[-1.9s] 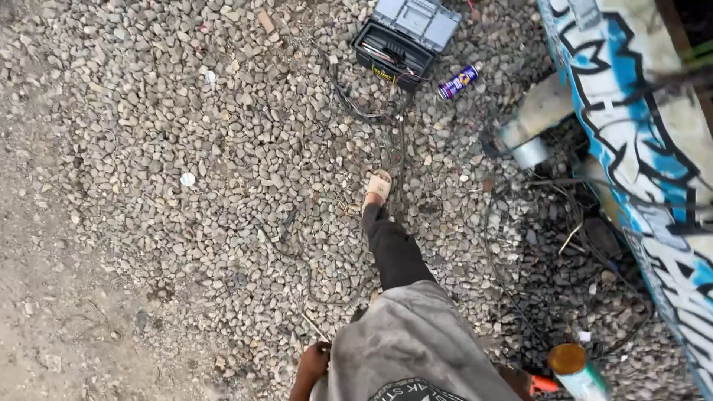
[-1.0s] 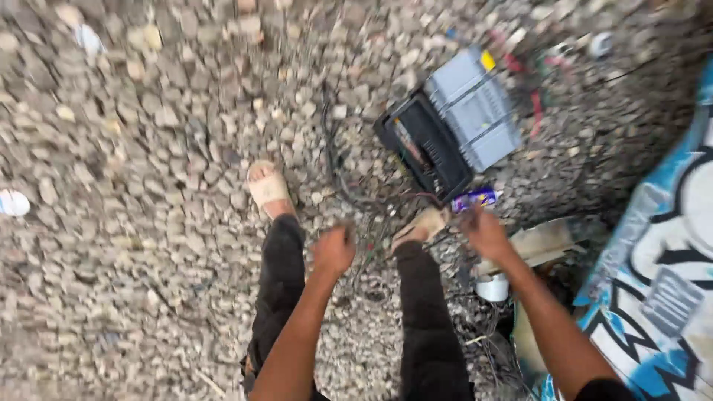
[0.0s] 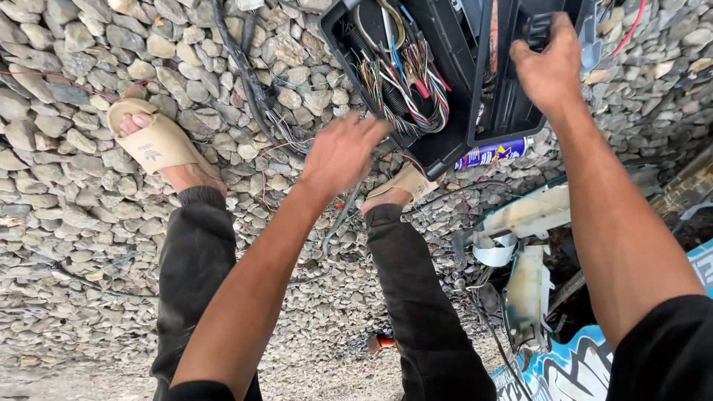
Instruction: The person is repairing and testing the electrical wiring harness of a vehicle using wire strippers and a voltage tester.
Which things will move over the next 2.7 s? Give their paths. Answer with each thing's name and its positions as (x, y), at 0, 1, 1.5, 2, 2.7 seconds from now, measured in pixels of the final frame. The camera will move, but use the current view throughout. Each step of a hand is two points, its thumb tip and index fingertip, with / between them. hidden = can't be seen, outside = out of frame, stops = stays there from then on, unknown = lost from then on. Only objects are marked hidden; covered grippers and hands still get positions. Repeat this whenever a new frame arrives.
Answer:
black toolbox tray: (521, 61) (487, 76) (443, 65) (431, 57) (431, 57)
black voltage tester with cord: hidden hidden (332, 125) (234, 286) hidden
left hand: (361, 148)/(385, 123) (380, 72)/(384, 47) (330, 143)/(320, 117) (203, 356)/(200, 298) unknown
right hand: (519, 49)/(533, 33) (499, 100)/(506, 62) (452, 100)/(462, 58) (342, 193)/(358, 96) unknown

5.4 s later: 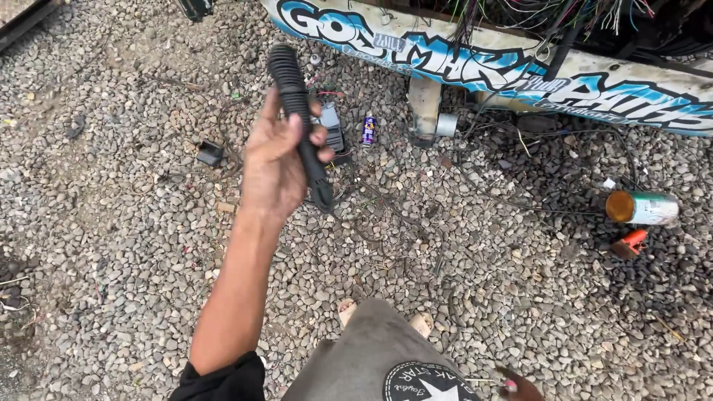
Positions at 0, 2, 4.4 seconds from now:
black voltage tester with cord: (299, 126) (274, 225) (511, 236)
left hand: (298, 117)/(289, 78) (287, 219)/(314, 216) (179, 283)/(181, 254)
right hand: (496, 390)/(495, 365) (425, 162)/(407, 170) (540, 197)/(553, 196)

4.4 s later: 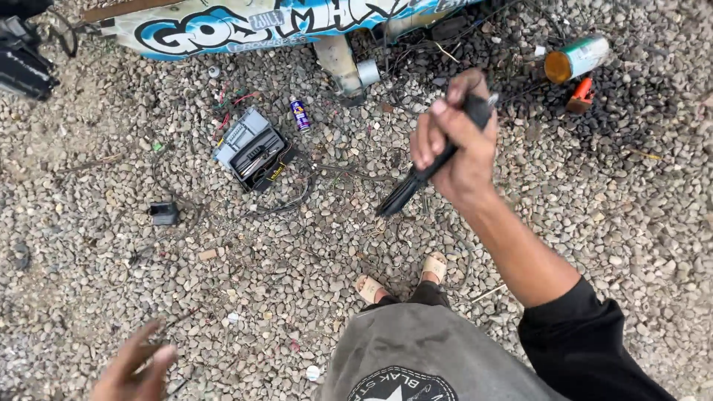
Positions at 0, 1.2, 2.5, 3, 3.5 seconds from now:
black voltage tester with cord: (438, 156) (355, 240) (480, 126) (472, 163) outside
left hand: (171, 353)/(160, 326) (339, 257)/(348, 269) unknown
right hand: (444, 105)/(457, 98) (375, 219)/(363, 222) (514, 90)/(497, 98) (517, 133)/(512, 141) outside

